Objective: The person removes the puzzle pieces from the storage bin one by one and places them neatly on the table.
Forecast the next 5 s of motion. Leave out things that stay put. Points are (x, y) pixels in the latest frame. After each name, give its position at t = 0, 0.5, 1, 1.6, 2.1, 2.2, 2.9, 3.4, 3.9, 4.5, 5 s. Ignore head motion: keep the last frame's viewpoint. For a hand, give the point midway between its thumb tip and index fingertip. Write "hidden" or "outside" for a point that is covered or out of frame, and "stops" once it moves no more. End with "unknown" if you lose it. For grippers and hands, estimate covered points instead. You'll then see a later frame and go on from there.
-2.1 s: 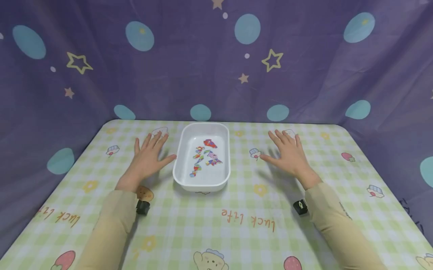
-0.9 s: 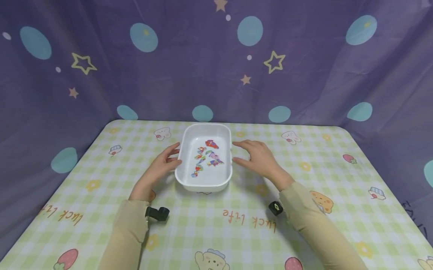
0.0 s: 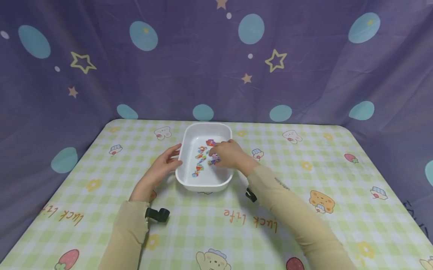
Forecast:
purple puzzle piece: (214, 161) (213, 161) (212, 161) (212, 160) (211, 156) (213, 153) (230, 135) (244, 134) (252, 138) (255, 141) (255, 143)
right hand: (207, 160) (210, 163) (212, 163) (211, 163) (207, 157) (207, 155) (223, 135) (237, 134) (244, 139) (248, 142) (249, 145)

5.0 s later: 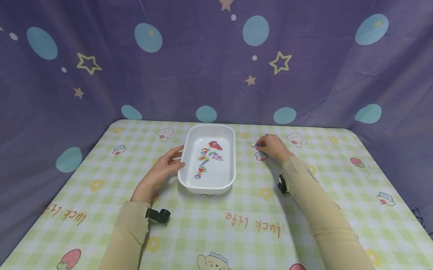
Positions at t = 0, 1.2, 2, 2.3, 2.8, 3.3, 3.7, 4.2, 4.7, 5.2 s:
right hand: (252, 147) (244, 138) (217, 142) (209, 150) (197, 166) (195, 174) (194, 178) (194, 179) (195, 178) (197, 173)

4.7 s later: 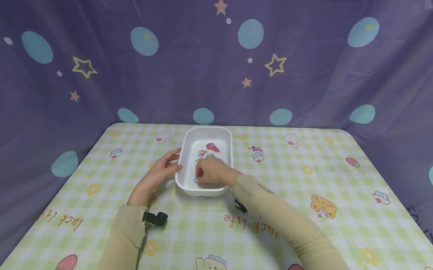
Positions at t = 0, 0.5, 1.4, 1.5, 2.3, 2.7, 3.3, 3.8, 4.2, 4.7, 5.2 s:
small blue and red puzzle piece: (196, 179) (197, 177) (211, 156) (214, 154) (238, 146) (249, 145) (261, 146) (265, 148) (265, 149) (266, 149) hidden
right hand: (192, 180) (194, 176) (207, 156) (210, 154) (232, 146) (244, 145) (257, 146) (260, 147) (262, 148) (262, 149) (259, 145)

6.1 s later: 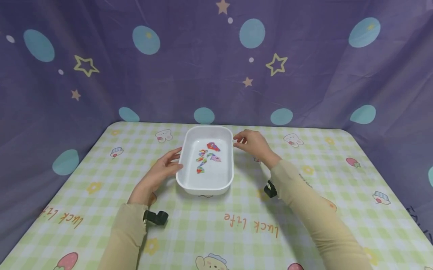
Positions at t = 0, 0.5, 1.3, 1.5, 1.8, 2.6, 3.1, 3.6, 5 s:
right hand: (229, 142) (214, 147) (195, 162) (194, 166) (194, 170) (194, 173) (194, 173) (196, 171) (196, 164)

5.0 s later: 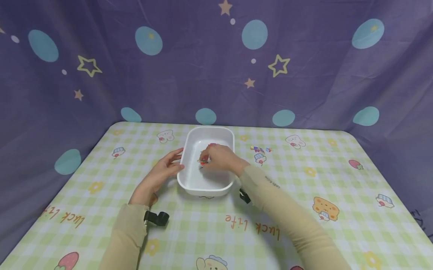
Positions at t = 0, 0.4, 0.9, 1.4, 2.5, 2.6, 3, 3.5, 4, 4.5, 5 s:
small red and green puzzle piece: (203, 164) (207, 159) (219, 150) (234, 145) (262, 145) (264, 145) (270, 147) (277, 148) stops
right hand: (197, 164) (203, 159) (213, 151) (228, 145) (255, 146) (257, 146) (263, 147) (270, 148) (271, 149) (271, 149) (260, 145)

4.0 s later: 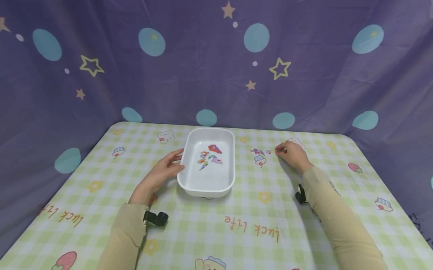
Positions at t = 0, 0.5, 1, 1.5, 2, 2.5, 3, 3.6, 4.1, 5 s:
right hand: (271, 152) (271, 151) (260, 147) (243, 142) (226, 142) (209, 149) (206, 154) (207, 156) stops

